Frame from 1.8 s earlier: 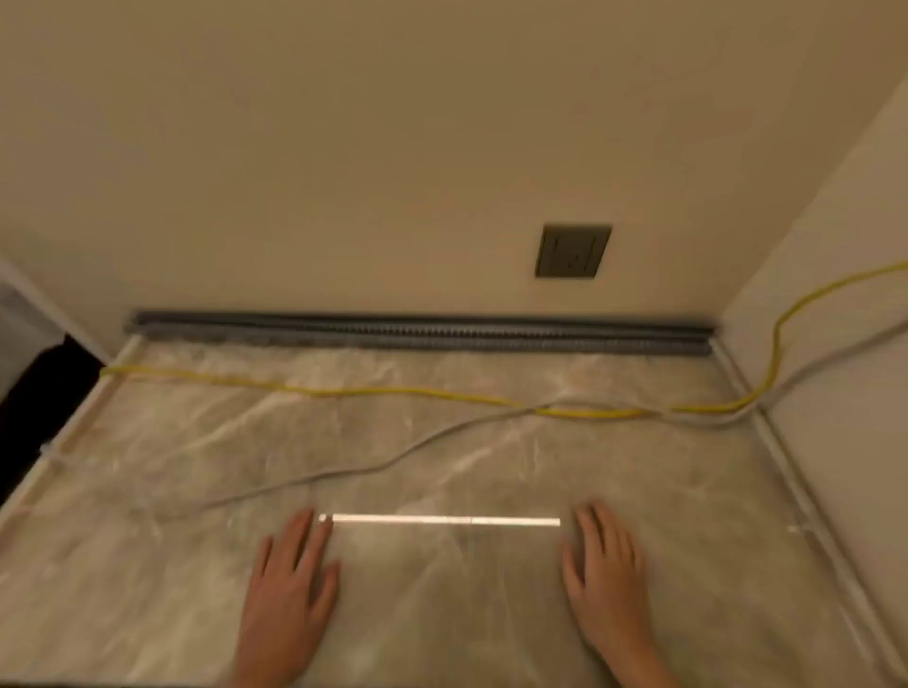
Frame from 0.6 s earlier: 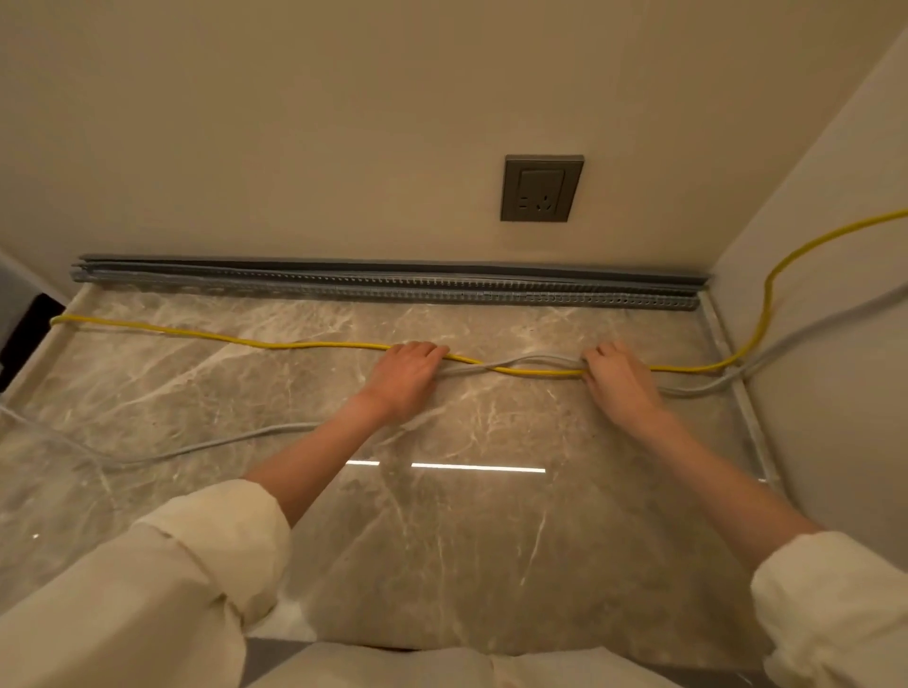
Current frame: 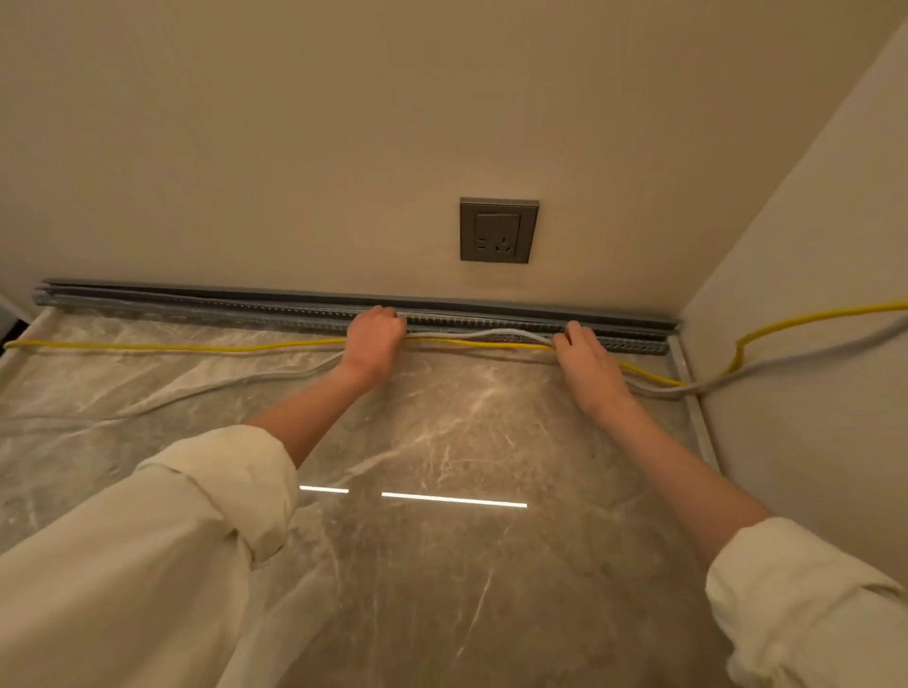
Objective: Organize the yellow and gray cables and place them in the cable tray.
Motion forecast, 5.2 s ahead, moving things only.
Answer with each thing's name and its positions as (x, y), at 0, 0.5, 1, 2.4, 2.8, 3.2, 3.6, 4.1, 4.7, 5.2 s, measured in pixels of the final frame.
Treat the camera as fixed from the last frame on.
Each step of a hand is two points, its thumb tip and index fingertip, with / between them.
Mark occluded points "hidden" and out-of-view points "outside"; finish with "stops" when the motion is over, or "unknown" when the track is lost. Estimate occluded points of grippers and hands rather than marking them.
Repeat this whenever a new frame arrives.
yellow and gray cables: (440, 339) (441, 353) (407, 352) (353, 353) (355, 354) (364, 350) (377, 348) (409, 354) (424, 361) (437, 342)
left hand: (383, 338)/(392, 335) (394, 346)/(397, 349) (299, 386)/(316, 367) (55, 339)/(74, 328) (44, 313)/(65, 311) (93, 334)/(100, 326) (264, 362)/(274, 351) (451, 368)/(477, 348) (530, 370)/(535, 366) (535, 338)/(537, 336)
right hand: (582, 367)/(563, 345) (568, 370)/(561, 350) (397, 375)/(387, 348) (277, 361)/(272, 353) (286, 359)/(279, 349) (310, 367)/(298, 349) (433, 414)/(433, 394) (572, 438)/(593, 415) (605, 413)/(605, 406) (611, 355)/(614, 357)

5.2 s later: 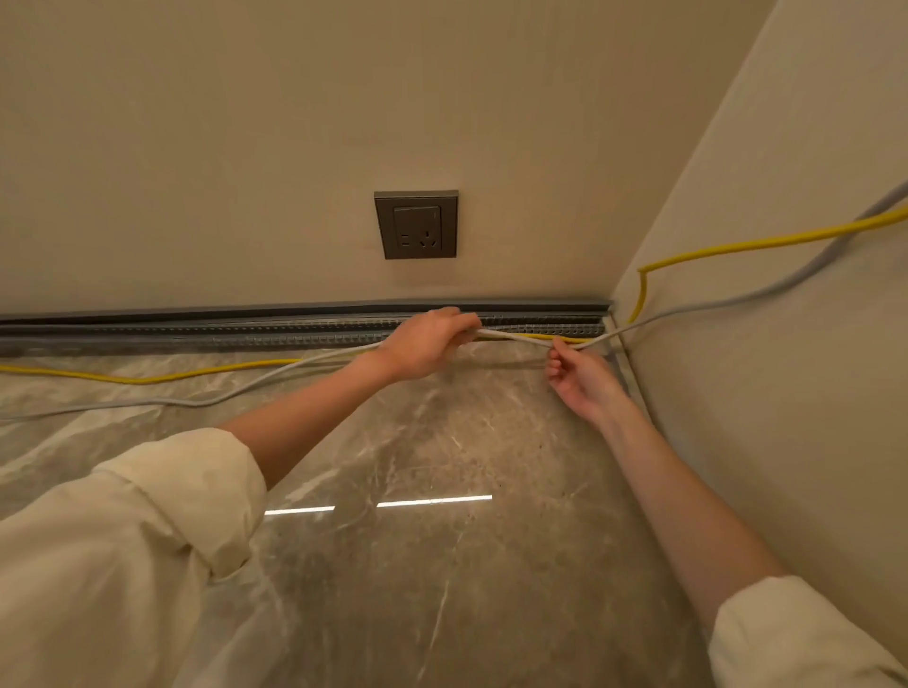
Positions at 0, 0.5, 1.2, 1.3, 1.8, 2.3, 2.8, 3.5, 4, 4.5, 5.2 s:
yellow and gray cables: (372, 348) (381, 338) (384, 338) (385, 337) (388, 337) (378, 356) (356, 388) (386, 389) (386, 389) (387, 376) (385, 371)
gray slotted cable tray: (291, 336) (291, 336) (291, 336) (291, 336) (311, 339) (306, 353) (285, 370) (305, 377) (303, 376) (306, 364) (304, 360)
left hand: (471, 334)/(474, 331) (445, 317)/(468, 313) (456, 322)/(459, 323) (460, 331)/(458, 329) (453, 337)/(459, 331) (436, 350)/(437, 353) (422, 385)/(421, 385) (491, 401)/(519, 366) (504, 400)/(513, 378) (490, 381)/(506, 359) (491, 374)/(530, 349)
right hand: (549, 343)/(551, 345) (572, 311)/(575, 316) (576, 319)/(574, 327) (576, 319)/(576, 324) (576, 317)/(577, 322) (566, 340)/(574, 343) (567, 373)/(567, 390) (577, 383)/(580, 391) (584, 382)/(587, 385) (595, 370)/(597, 372) (609, 356)/(595, 362)

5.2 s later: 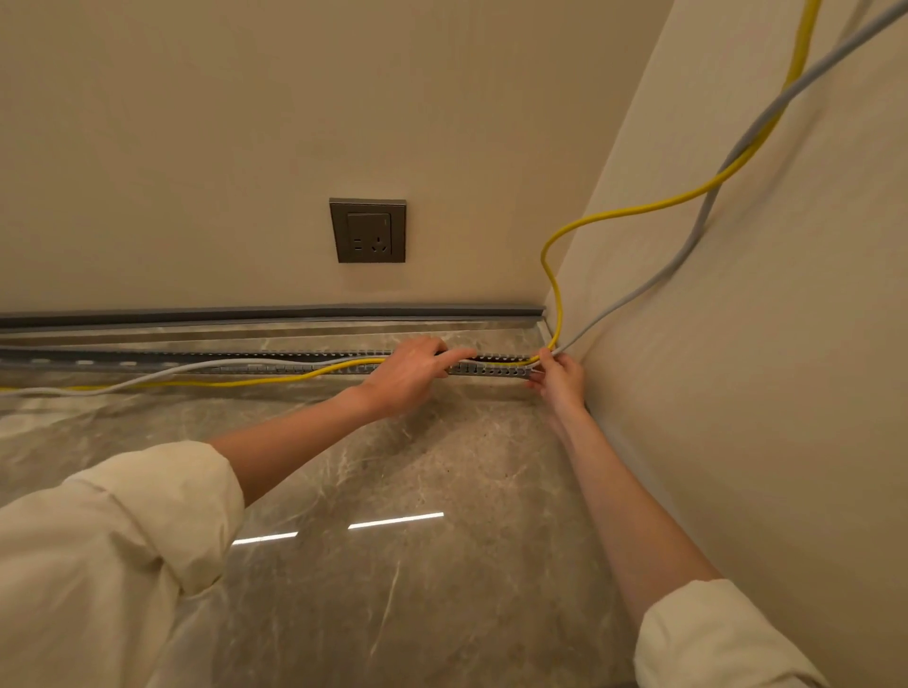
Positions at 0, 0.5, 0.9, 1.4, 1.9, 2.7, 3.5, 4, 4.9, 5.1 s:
yellow and gray cables: (338, 366) (340, 382) (324, 386) (295, 386) (266, 383) (256, 371) stops
gray slotted cable tray: (253, 367) (259, 379) (241, 381) (167, 379) (145, 377) (138, 376) (123, 374) (117, 375) stops
left hand: (439, 367)/(473, 342) (442, 386)/(443, 361) (405, 399)/(404, 355) (259, 399)/(251, 358) (178, 392)/(172, 362) (184, 380)/(177, 374) (172, 373)/(185, 362) (171, 375)/(190, 375) (177, 386)/(194, 376) (175, 384)/(192, 374)
right hand: (542, 350)/(531, 355) (522, 381)/(525, 380) (481, 391)/(487, 372) (346, 397)/(336, 361) (304, 383)/(297, 371) (302, 371)/(306, 371) (325, 399)/(326, 378) (320, 397)/(319, 371) (337, 416)/(359, 380) (294, 399)/(309, 363)

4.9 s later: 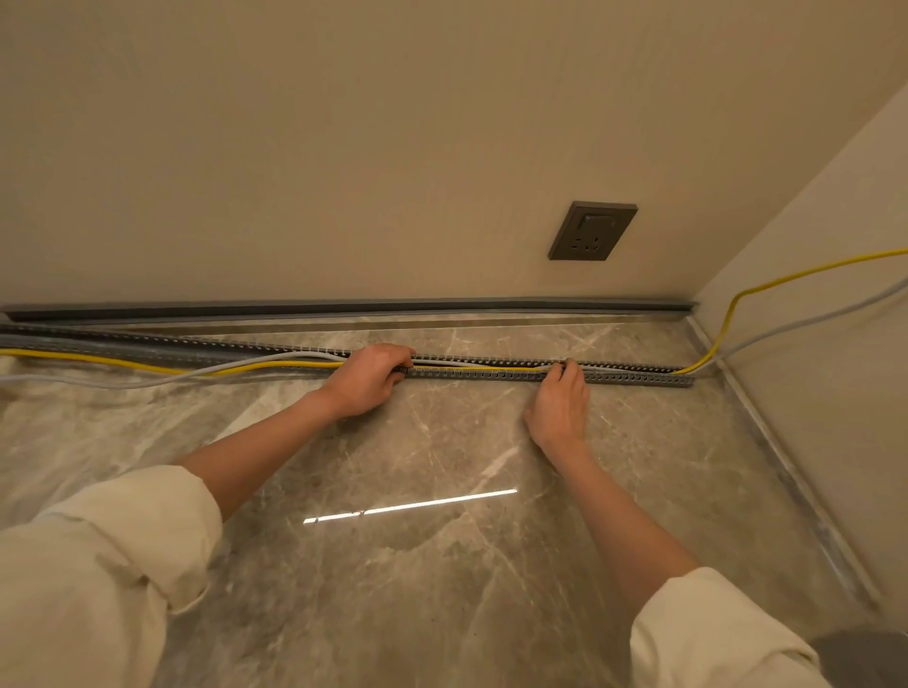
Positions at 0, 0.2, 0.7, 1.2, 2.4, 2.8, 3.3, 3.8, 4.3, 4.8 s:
yellow and gray cables: (468, 366) (467, 365) (468, 366) (449, 365) (443, 376) (437, 375) (433, 375) (425, 374) (415, 373) (410, 372)
gray slotted cable tray: (348, 363) (346, 363) (331, 364) (301, 363) (287, 379) (282, 376) (278, 375) (274, 375) (265, 375) (260, 373)
left hand: (399, 374)/(409, 365) (399, 372)/(409, 363) (326, 381)/(337, 344) (226, 384)/(237, 341) (229, 370)/(250, 361) (238, 374)/(228, 355) (215, 369)/(210, 356) (86, 375)/(87, 347) (78, 361)/(91, 346) (86, 363)/(101, 350)
right hand: (540, 403)/(558, 370) (505, 388)/(518, 354) (396, 372)/(391, 350) (327, 364)/(320, 351) (310, 370)/(310, 374) (268, 374)/(272, 367) (260, 386)/(262, 376) (250, 375)/(246, 362) (247, 381)/(252, 378) (159, 382)/(145, 367)

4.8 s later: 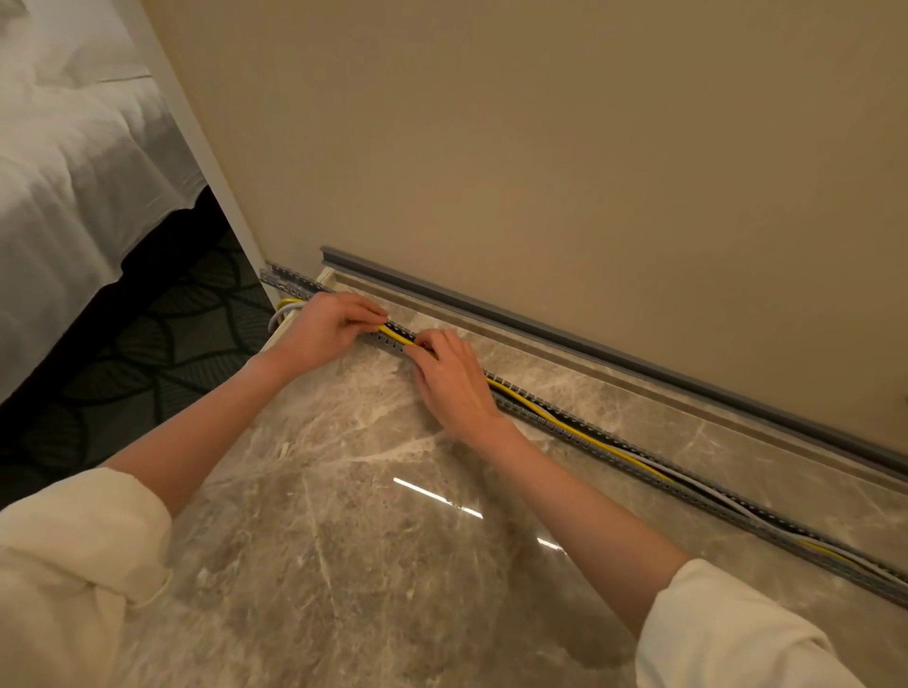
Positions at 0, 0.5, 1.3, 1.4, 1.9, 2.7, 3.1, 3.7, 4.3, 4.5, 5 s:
yellow and gray cables: (660, 471) (647, 467) (643, 467) (641, 466) (627, 458) (614, 450) stops
left hand: (371, 327)/(384, 318) (380, 333)/(383, 322) (299, 312)/(274, 276) (284, 308)/(276, 301) (277, 323)/(280, 306) (246, 293)/(256, 286) (244, 252)/(262, 251) (249, 258)/(254, 266) (271, 266)/(274, 262) (269, 264)/(276, 268) (308, 300)/(315, 288)
right hand: (417, 366)/(410, 347) (408, 357)/(411, 345) (414, 355)/(406, 344) (412, 356)/(406, 344) (410, 357)/(406, 347) (405, 360)/(391, 323) stops

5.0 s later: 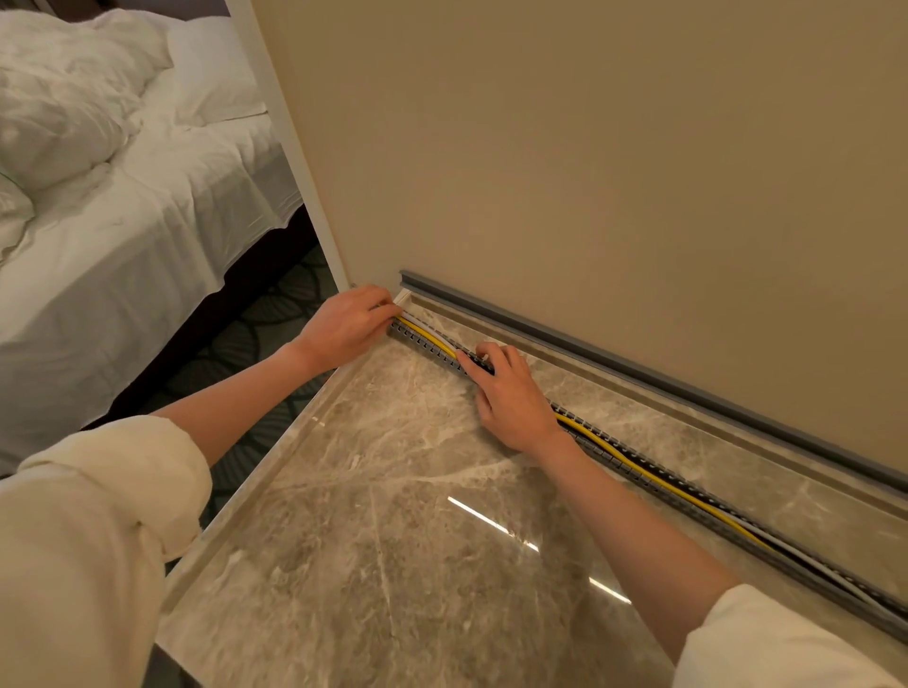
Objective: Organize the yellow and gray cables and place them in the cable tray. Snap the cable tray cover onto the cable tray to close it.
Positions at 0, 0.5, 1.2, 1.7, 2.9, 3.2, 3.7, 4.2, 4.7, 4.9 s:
yellow and gray cables: (698, 505) (703, 508) (809, 571) (834, 583) (888, 538) (894, 542) stops
gray slotted cable tray: (560, 423) (558, 421) (634, 477) (791, 587) (905, 556) outside stops
left hand: (387, 321)/(394, 310) (391, 328)/(396, 317) (503, 373)/(511, 336) (727, 543)/(744, 492) (815, 520)/(816, 486) (876, 535)/(851, 483) (865, 491)/(858, 470) (824, 476)/(853, 475) (835, 472)/(841, 468) (826, 481)/(832, 470)
right hand: (475, 386)/(462, 347) (480, 389)/(462, 349) (672, 481)/(687, 432) outside outside outside outside outside outside outside

